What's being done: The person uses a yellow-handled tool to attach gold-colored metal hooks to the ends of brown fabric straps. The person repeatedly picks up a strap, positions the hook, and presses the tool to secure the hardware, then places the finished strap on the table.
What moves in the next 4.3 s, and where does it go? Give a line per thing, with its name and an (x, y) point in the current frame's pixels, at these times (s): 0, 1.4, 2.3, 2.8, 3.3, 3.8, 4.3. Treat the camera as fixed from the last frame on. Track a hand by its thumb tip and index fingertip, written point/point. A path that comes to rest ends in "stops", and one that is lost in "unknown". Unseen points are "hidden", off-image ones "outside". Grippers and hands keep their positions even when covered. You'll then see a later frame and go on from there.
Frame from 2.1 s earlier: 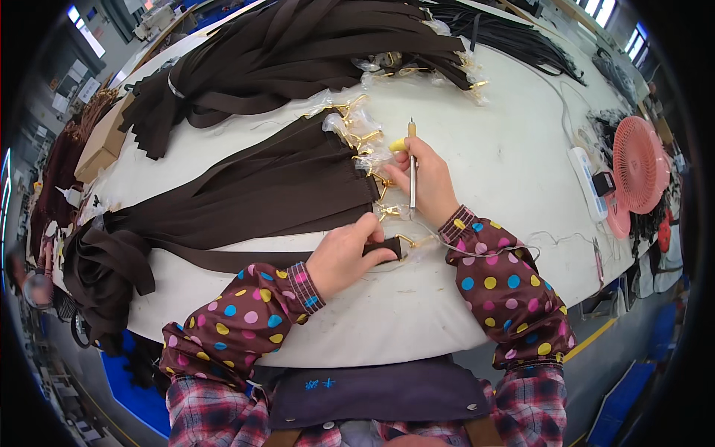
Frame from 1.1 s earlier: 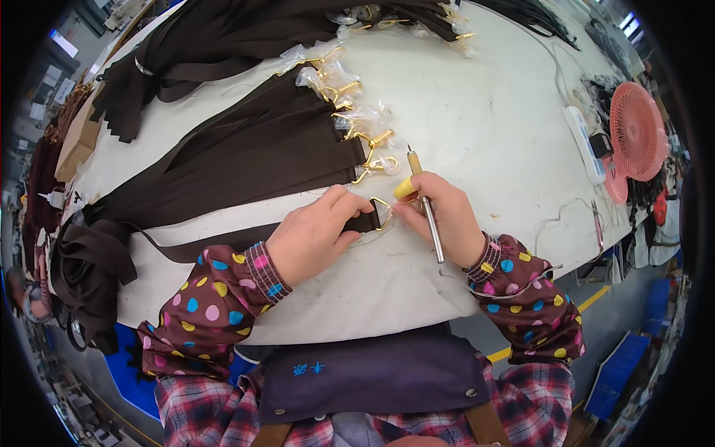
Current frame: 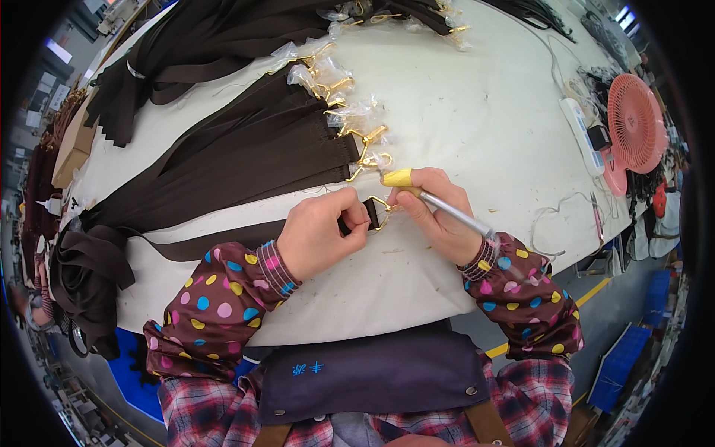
corded heat pen with yellow grip: (444, 208) (445, 182) (430, 190) (425, 193) (427, 191) (425, 194) (421, 194)
left hand: (360, 229)/(352, 222) (355, 227)/(358, 203) (360, 224)/(353, 216) (359, 222)/(352, 214) (355, 222)/(350, 212) stops
right hand: (395, 202)/(390, 182) (407, 186)/(396, 179) (383, 203)/(400, 195) (381, 207)/(395, 199) (378, 209)/(398, 199) (378, 211)/(392, 203) (376, 212)/(392, 203)

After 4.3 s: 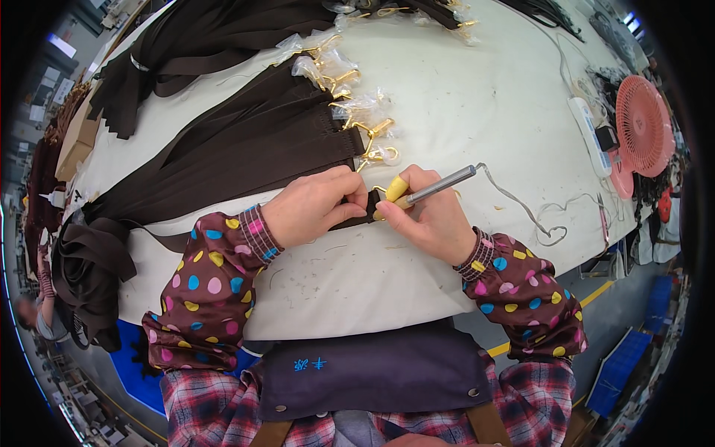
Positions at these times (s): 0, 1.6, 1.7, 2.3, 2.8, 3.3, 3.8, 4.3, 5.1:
corded heat pen with yellow grip: (428, 190) (424, 180) (424, 180) (422, 180) (442, 185) (430, 189) (426, 190) (426, 190) (434, 185)
brown strap with gold hook: (369, 206) (355, 213) (356, 213) (355, 212) (356, 204) (362, 200) (362, 200) (359, 201) (364, 209)
left hand: (358, 212)/(355, 202) (351, 192)/(344, 184) (353, 190)/(345, 184) (351, 191)/(340, 181) (338, 223)/(330, 205) (351, 220)/(342, 211) (353, 206)/(340, 204) (349, 221)/(338, 212) (360, 210)/(359, 202)
right hand: (382, 207)/(398, 198) (379, 189)/(392, 182) (377, 189)/(392, 182) (377, 190)/(392, 181) (387, 195)/(405, 183) (379, 206)/(393, 194) (375, 209)/(391, 197) (375, 207)/(391, 195) (381, 201)/(396, 191)

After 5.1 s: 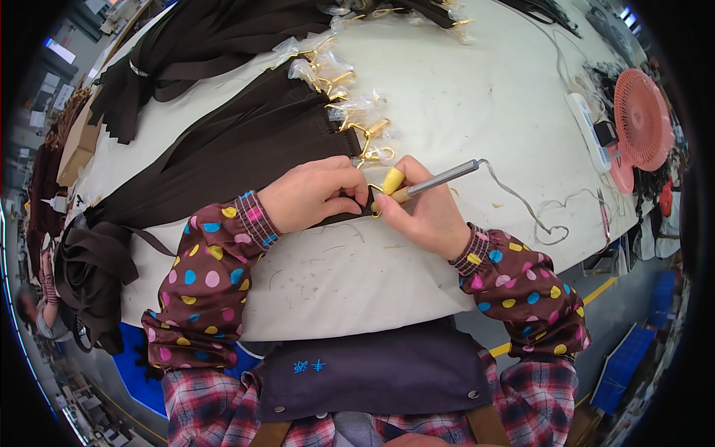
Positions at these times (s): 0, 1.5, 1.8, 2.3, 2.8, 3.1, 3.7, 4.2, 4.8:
corded heat pen with yellow grip: (429, 183) (428, 182) (423, 179) (416, 179) (424, 178) (421, 177) (419, 177) (428, 179) (391, 143)
brown strap with gold hook: (360, 209) (350, 209) (345, 206) (348, 206) (348, 205) (349, 206) (349, 206) (350, 213) (326, 281)
left hand: (356, 210)/(355, 202) (353, 195)/(349, 189) (348, 184)/(343, 182) (350, 182)/(341, 179) (348, 179)/(352, 170) (348, 182)/(353, 177) (351, 183)/(348, 181) (334, 225)/(333, 209) (323, 169)/(314, 149)
right hand: (376, 201)/(391, 191) (375, 197)/(390, 189) (371, 191)/(388, 184) (368, 192)/(385, 180) (373, 186)/(389, 176) (375, 186)/(391, 178) (373, 186)/(390, 177) (375, 190)/(390, 180) (359, 142)/(363, 123)

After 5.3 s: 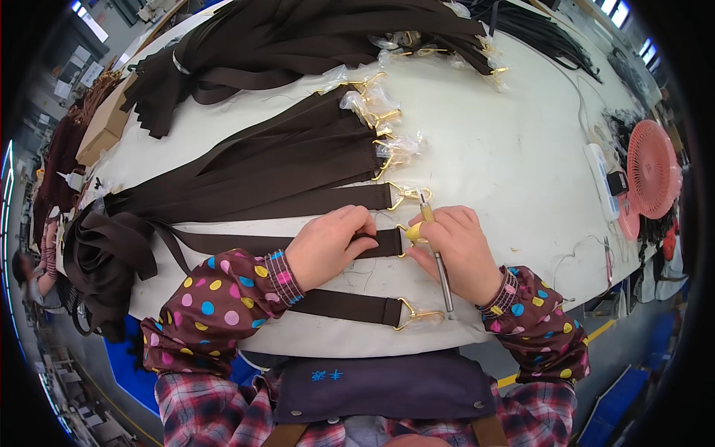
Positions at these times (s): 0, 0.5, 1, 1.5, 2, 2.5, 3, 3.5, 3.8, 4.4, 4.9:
corded heat pen with yellow grip: (438, 255) (441, 224) (453, 200) (449, 205) (448, 205) (447, 207) (444, 208) (452, 206) (449, 206) (450, 205) (444, 207)
brown strap with gold hook: (382, 242) (384, 219) (394, 221) (393, 220) (391, 221) (393, 220) (392, 220) (384, 228) stops
left hand: (374, 245)/(364, 233) (381, 239)/(384, 217) (382, 230)/(377, 223) (382, 229)/(377, 221) (381, 228)/(376, 218) (378, 233)/(376, 224) (378, 226)/(376, 219) (382, 209)/(377, 207) (382, 210)/(376, 207) (377, 217)/(375, 206) (382, 213)/(375, 205)
right hand: (414, 252)/(420, 237) (421, 214)/(423, 206) (407, 217)/(417, 210) (403, 221)/(421, 211) (405, 219)/(418, 210) (404, 222)/(414, 214) (402, 221)/(414, 213) (409, 212)/(424, 206) (406, 214)/(420, 207) stops

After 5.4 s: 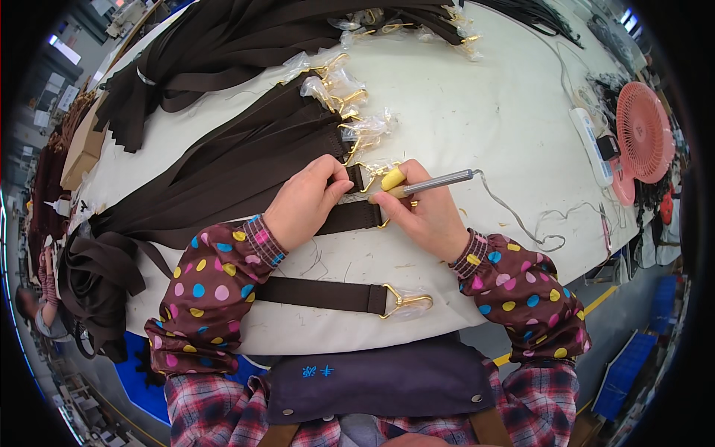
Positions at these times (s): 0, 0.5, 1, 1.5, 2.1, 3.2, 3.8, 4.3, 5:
corded heat pen with yellow grip: (422, 186) (443, 192) (430, 207) (424, 205) (419, 198) (428, 208) stops
brown strap with gold hook: (355, 216) (358, 218) (369, 214) (367, 214) (333, 233) (356, 232) (354, 233) (353, 229) (358, 235)
left hand: (351, 194)/(340, 187) (341, 236)/(332, 215) (356, 230)/(351, 219) (356, 224)/(348, 219) (292, 252)/(280, 233) (344, 237)/(343, 226) (347, 225)/(341, 218) (358, 232)/(354, 219) (355, 229)/(357, 217)
right hand: (377, 198)/(390, 189) (392, 200)/(404, 191) (381, 222)/(396, 207) (377, 221)/(392, 206) (369, 219)/(382, 209) (382, 225)/(393, 218) stops

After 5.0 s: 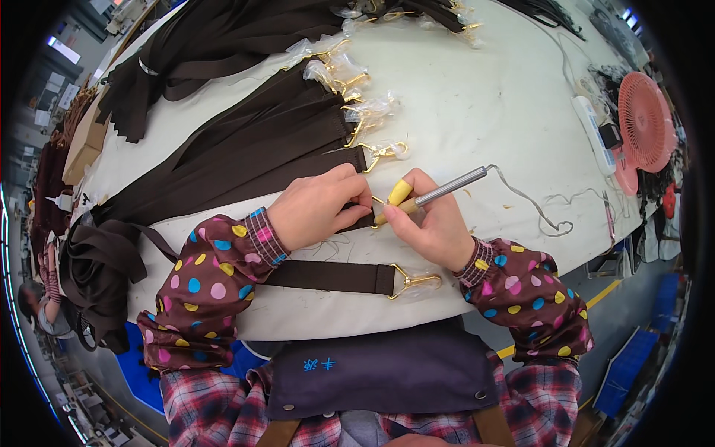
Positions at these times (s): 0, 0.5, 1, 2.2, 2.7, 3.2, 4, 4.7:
corded heat pen with yellow grip: (433, 194) (427, 199) (429, 196) (428, 194) (420, 190) (421, 189) (422, 188) (430, 186)
brown strap with gold hook: (362, 218) (350, 216) (358, 214) (349, 220) (348, 221) (348, 220) (349, 220) (353, 250)
left hand: (359, 212)/(361, 200) (332, 193)/(328, 196) (352, 223)/(360, 209) (355, 202)/(349, 196) (351, 197)/(345, 192) (352, 198)/(347, 189) (351, 200)/(348, 195) (340, 265)/(335, 234)
right hand: (384, 211)/(395, 203) (378, 219)/(387, 207) (377, 215)/(392, 203) (376, 210)/(391, 199) (373, 203)/(386, 191) (373, 202)/(387, 192) (375, 199)/(388, 191) (383, 191)/(394, 183)

